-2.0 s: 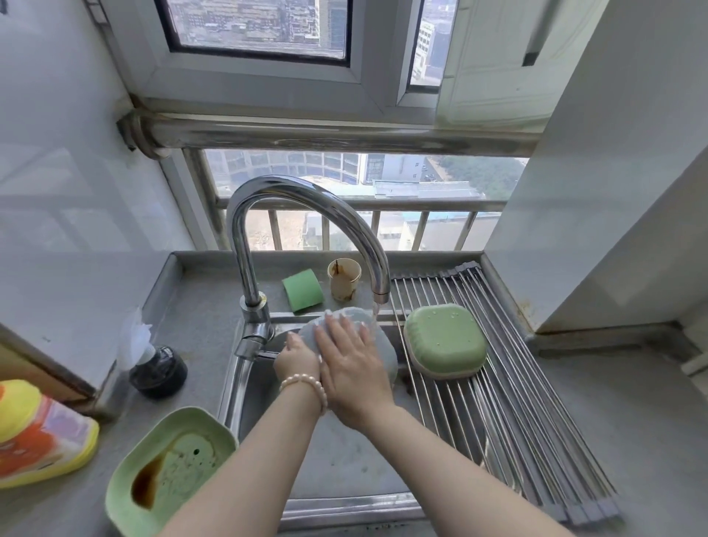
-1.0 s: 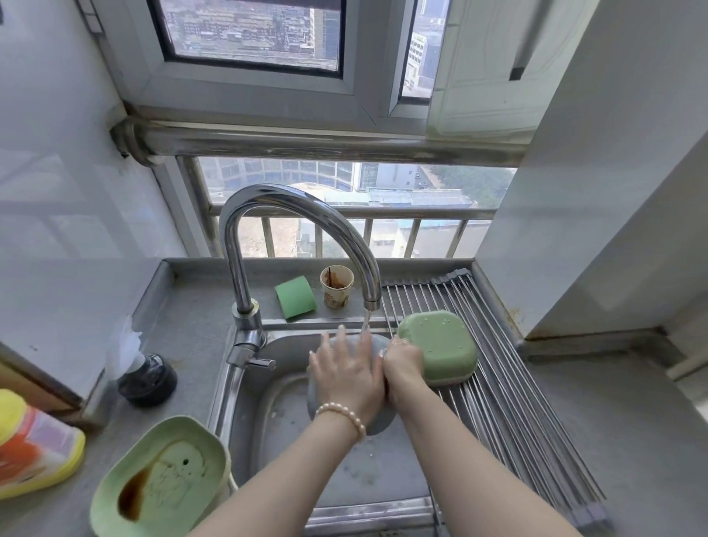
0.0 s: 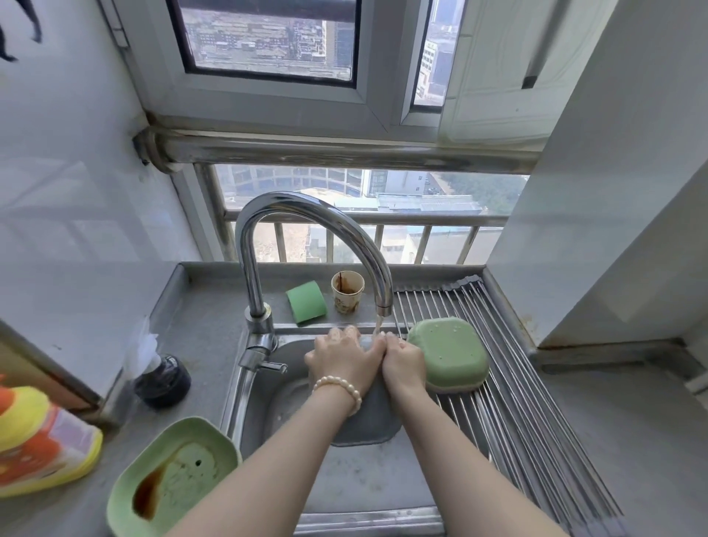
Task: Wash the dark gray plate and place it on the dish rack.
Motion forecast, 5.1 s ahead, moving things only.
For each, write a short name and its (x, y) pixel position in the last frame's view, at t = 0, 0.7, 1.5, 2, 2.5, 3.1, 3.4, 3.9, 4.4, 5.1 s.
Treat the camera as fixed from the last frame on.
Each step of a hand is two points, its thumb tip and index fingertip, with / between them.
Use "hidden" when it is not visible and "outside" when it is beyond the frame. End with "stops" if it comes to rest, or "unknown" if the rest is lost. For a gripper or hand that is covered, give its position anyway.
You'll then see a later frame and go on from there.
dark gray square plate: (357, 396) (343, 382) (355, 391) (375, 389) (371, 380) (366, 380) (374, 373) (351, 372) (348, 370) (333, 352)
left hand: (378, 336)/(359, 342) (326, 316)/(327, 339) (341, 323)/(341, 354) (388, 352)/(375, 348) (369, 313)/(365, 339) (353, 317)/(352, 336) (393, 336)/(362, 314) (310, 329)/(321, 348) (294, 335)/(307, 356) (279, 336)/(295, 355)
right hand: (389, 334)/(372, 350) (360, 318)/(363, 330) (370, 326)/(364, 350) (403, 329)/(392, 342) (406, 330)/(398, 354) (405, 332)/(401, 346) (405, 334)/(405, 345) (371, 312)/(385, 322) (353, 330)/(382, 328) (356, 319)/(374, 330)

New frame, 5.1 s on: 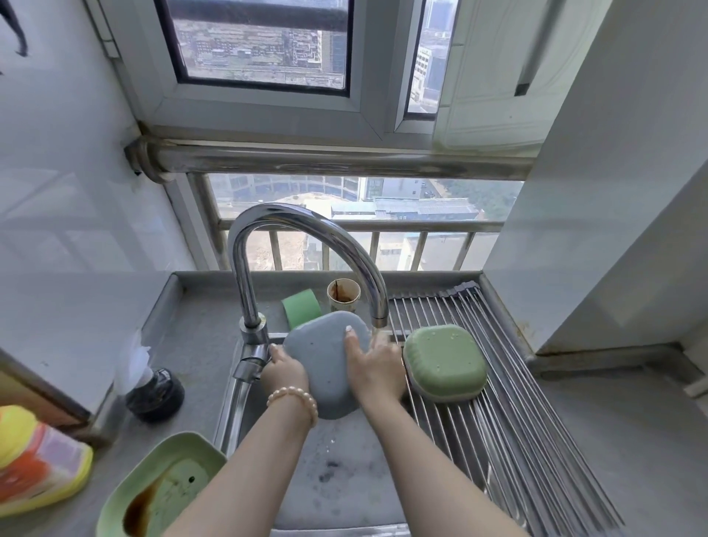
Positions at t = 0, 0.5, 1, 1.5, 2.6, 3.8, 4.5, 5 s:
dark gray square plate: (329, 363) (339, 368) (375, 367) (373, 365) (363, 349) (343, 387) (360, 384) (358, 389)
left hand: (273, 347)/(290, 366) (282, 349)/(291, 362) (387, 340)/(337, 326) (343, 333)/(328, 340) (300, 318)/(326, 345) (301, 335)/(293, 352) (350, 359)/(316, 351) (340, 355)/(366, 388)
right hand: (352, 329)/(371, 340) (373, 330)/(360, 346) (412, 328)/(384, 343) (418, 336)/(395, 344) (415, 340)/(402, 343) (371, 338)/(381, 347) (387, 333)/(385, 343) (388, 340)/(400, 370)

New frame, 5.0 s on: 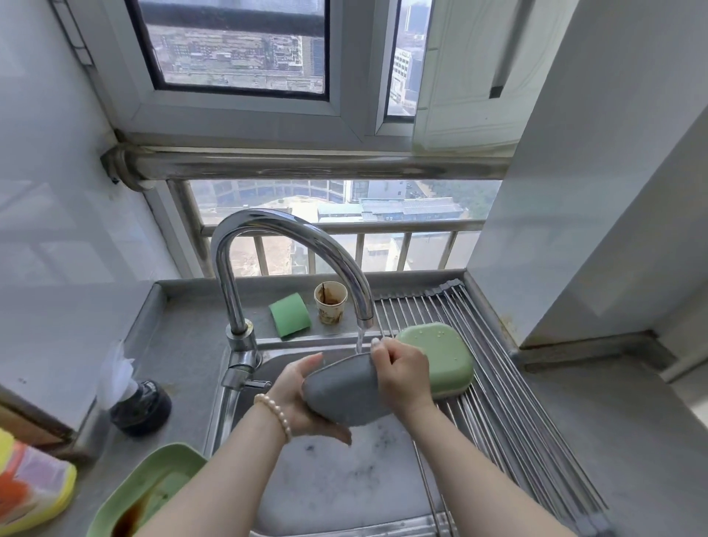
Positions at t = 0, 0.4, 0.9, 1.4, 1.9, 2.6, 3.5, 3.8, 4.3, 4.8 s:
dark gray square plate: (347, 390) (335, 394) (350, 373) (346, 364) (325, 356) (314, 376) (326, 372) (322, 375) (326, 366) (320, 370)
left hand: (328, 358)/(355, 389) (311, 360)/(329, 383) (297, 350)/(311, 355) (310, 348)/(324, 352) (288, 343)/(320, 346) (281, 357)/(289, 365) (314, 376)/(326, 382) (312, 383)/(325, 382) (328, 384)/(330, 388) (301, 376)/(315, 375)
right hand: (375, 340)/(387, 369) (360, 399)/(365, 403) (310, 413)/(305, 380) (299, 392)/(298, 346) (330, 421)/(302, 409) (332, 423)/(336, 411) (367, 429)/(355, 391) (326, 423)/(320, 426) (320, 412)/(313, 418) (322, 427)/(328, 416)

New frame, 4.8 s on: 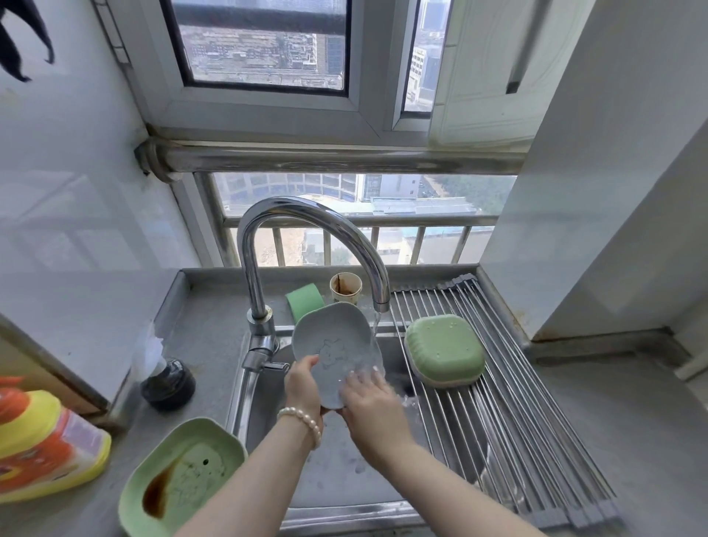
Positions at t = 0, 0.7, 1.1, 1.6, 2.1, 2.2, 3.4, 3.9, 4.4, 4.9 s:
dark gray square plate: (336, 354) (339, 344) (338, 355) (340, 353) (345, 359) (343, 362) (349, 365) (352, 373) (361, 383) (360, 380)
left hand: (319, 358)/(331, 359) (327, 353)/(349, 355) (332, 366)/(343, 365) (319, 360)/(336, 366) (307, 351)/(346, 361) (301, 351)/(345, 361) (310, 342)/(353, 363) (303, 361)/(350, 382) (332, 375)/(337, 369) (317, 364)/(335, 371)
right hand: (337, 408)/(343, 397) (334, 397)/(325, 394) (344, 402)/(362, 379) (361, 394)/(361, 399) (327, 405)/(339, 421) (345, 392)/(365, 413) (334, 392)/(336, 389) (324, 407)/(324, 391) (344, 381)/(360, 352) (336, 413)/(354, 426)

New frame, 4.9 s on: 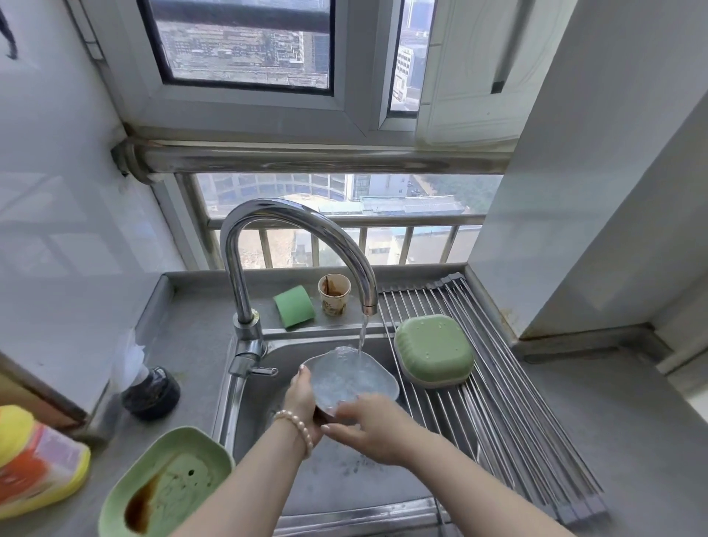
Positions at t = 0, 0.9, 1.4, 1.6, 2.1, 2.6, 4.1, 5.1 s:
dark gray square plate: (350, 383) (361, 359) (346, 367) (357, 379) (372, 388) (364, 379) (356, 357) (357, 346)
left hand: (305, 368)/(324, 375) (355, 307)/(334, 331) (293, 330)/(301, 343) (320, 323)/(325, 339) (396, 352)/(392, 325) (391, 355)/(384, 319) (308, 349)/(322, 360) (382, 375)/(383, 337)
right hand: (325, 419)/(344, 431) (390, 302)/(387, 313) (320, 348)/(334, 312) (363, 322)/(369, 345) (401, 341)/(397, 355) (397, 337)/(388, 346) (367, 332)/(389, 315) (395, 333)/(381, 339)

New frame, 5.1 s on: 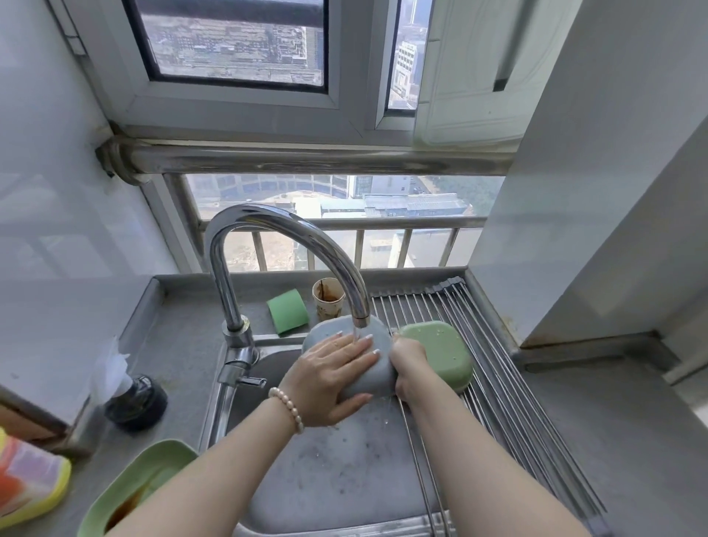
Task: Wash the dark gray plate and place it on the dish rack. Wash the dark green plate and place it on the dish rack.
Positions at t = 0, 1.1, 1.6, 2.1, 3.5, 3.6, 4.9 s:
dark gray square plate: (350, 357) (375, 358) (355, 364) (339, 388) (410, 376) (431, 365) (424, 363)
green square plate with brown sauce stain: (145, 498) (145, 498) (145, 498) (145, 498) (145, 498) (145, 498) (151, 518)
chrome faucet lever handle: (252, 381) (252, 381) (252, 381) (252, 381) (258, 371) stops
left hand: (374, 389)/(376, 348) (322, 333)/(342, 349) (316, 330)/(337, 347) (308, 366)/(328, 385) (273, 375)/(273, 383) (276, 372)/(271, 376) (189, 433)/(209, 429)
right hand: (390, 342)/(375, 348) (328, 363)/(369, 328) (294, 398)/(300, 361) (367, 359)/(360, 365) (438, 357)/(439, 354) (459, 346)/(455, 347) (394, 349)/(404, 331)

